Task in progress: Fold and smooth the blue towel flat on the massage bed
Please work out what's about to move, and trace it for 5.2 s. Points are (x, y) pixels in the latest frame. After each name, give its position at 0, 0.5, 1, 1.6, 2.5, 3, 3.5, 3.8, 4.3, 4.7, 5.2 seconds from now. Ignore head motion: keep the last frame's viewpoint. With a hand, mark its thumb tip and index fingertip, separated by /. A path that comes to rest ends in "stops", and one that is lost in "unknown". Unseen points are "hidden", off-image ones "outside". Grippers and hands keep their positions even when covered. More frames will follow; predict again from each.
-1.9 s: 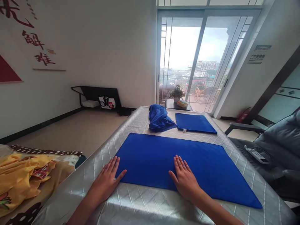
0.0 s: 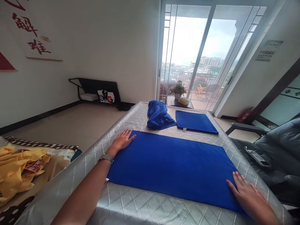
left hand: (135, 136)/(131, 130) (135, 136)/(132, 130) (135, 137)/(132, 131) (134, 136)/(132, 130) (135, 137)/(132, 131) (132, 136)/(127, 131) (176, 147)/(172, 139) (152, 139)/(149, 133) (135, 136)/(129, 130) stops
right hand: (231, 187)/(227, 179) (170, 144)/(173, 139) (211, 150)/(215, 145) (217, 151)/(221, 147) (187, 148)/(189, 142) (213, 151)/(217, 146) (214, 151)/(217, 146) (214, 151)/(217, 146) (210, 148)/(211, 143) (167, 149)/(171, 142) (217, 157)/(222, 151)

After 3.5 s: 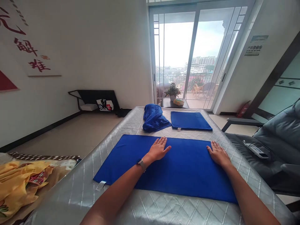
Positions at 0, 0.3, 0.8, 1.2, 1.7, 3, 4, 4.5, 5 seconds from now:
left hand: (170, 147)/(167, 139) (147, 141)/(144, 136) (131, 140)/(125, 135) (130, 140)/(126, 135) (130, 139)/(125, 135) (129, 139)/(125, 134) (128, 161)/(126, 150) (118, 163)/(118, 153) (117, 164)/(118, 154)
right hand: (208, 147)/(212, 142) (208, 147)/(212, 142) (204, 144)/(205, 139) (161, 149)/(166, 142) (211, 152)/(216, 147) (219, 163)/(226, 157) (219, 163)/(224, 157) (198, 165)/(201, 154) (178, 178)/(181, 163)

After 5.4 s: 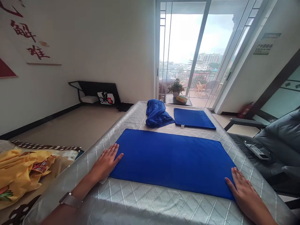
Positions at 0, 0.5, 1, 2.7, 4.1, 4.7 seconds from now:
left hand: (120, 156)/(120, 146) (176, 188)/(177, 166) (120, 167)/(117, 154) (122, 163)/(116, 152) (136, 133)/(130, 128) (164, 136)/(161, 131)
right hand: (228, 185)/(229, 172) (228, 185)/(225, 174) (229, 187)/(226, 174) (213, 146)/(216, 141) (217, 142)/(215, 141) (218, 141)/(217, 141)

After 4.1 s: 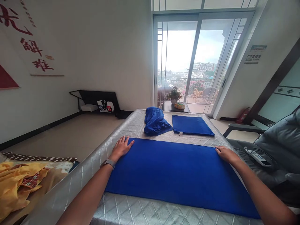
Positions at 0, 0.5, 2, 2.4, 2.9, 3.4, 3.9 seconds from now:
blue towel: (171, 170) (171, 170) (172, 169) (160, 168) (139, 168) (140, 169) (143, 171)
left hand: (133, 141)/(128, 137) (162, 144)/(159, 139) (252, 218)/(246, 220) (158, 187)/(163, 180) (100, 184)/(100, 186) (101, 184)/(101, 183) (101, 183)/(103, 184)
right hand: (216, 149)/(214, 147) (217, 148)/(216, 148) (218, 148)/(217, 148) (187, 133)/(184, 132) (130, 131)/(128, 130) (127, 139)/(127, 139) (139, 133)/(136, 132)

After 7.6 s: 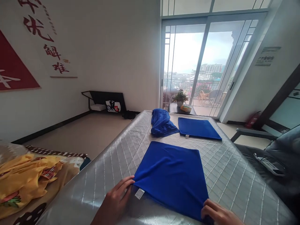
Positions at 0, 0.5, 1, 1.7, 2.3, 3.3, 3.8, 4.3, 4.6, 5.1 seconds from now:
blue towel: (172, 175) (176, 171) (195, 214) (182, 157) (180, 167) stops
left hand: (132, 186)/(136, 182) (135, 181)/(138, 176) (130, 160)/(134, 155) (148, 164)/(149, 168) (148, 182)/(149, 183) (171, 178)/(173, 176) (189, 184)/(186, 167) (157, 183)/(154, 166) (158, 180)/(153, 165) (200, 169)/(194, 157)

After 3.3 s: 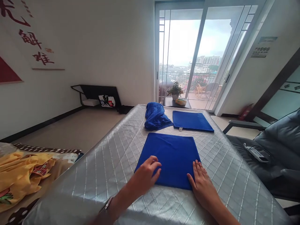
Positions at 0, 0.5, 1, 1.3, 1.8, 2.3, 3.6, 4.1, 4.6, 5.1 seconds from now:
left hand: (162, 169)/(164, 167) (180, 173)/(178, 158) (149, 174)/(147, 158) (150, 171)/(146, 157) (191, 159)/(186, 148) (153, 153)/(147, 144) (183, 144)/(178, 137) (159, 139)/(153, 134) (157, 139)/(152, 133) (186, 142)/(181, 136)
right hand: (188, 175)/(193, 163) (189, 175)/(193, 163) (187, 168)/(192, 159) (186, 154)/(190, 147) (188, 156)/(190, 148) (188, 154)/(191, 147) (187, 143)/(189, 138) stops

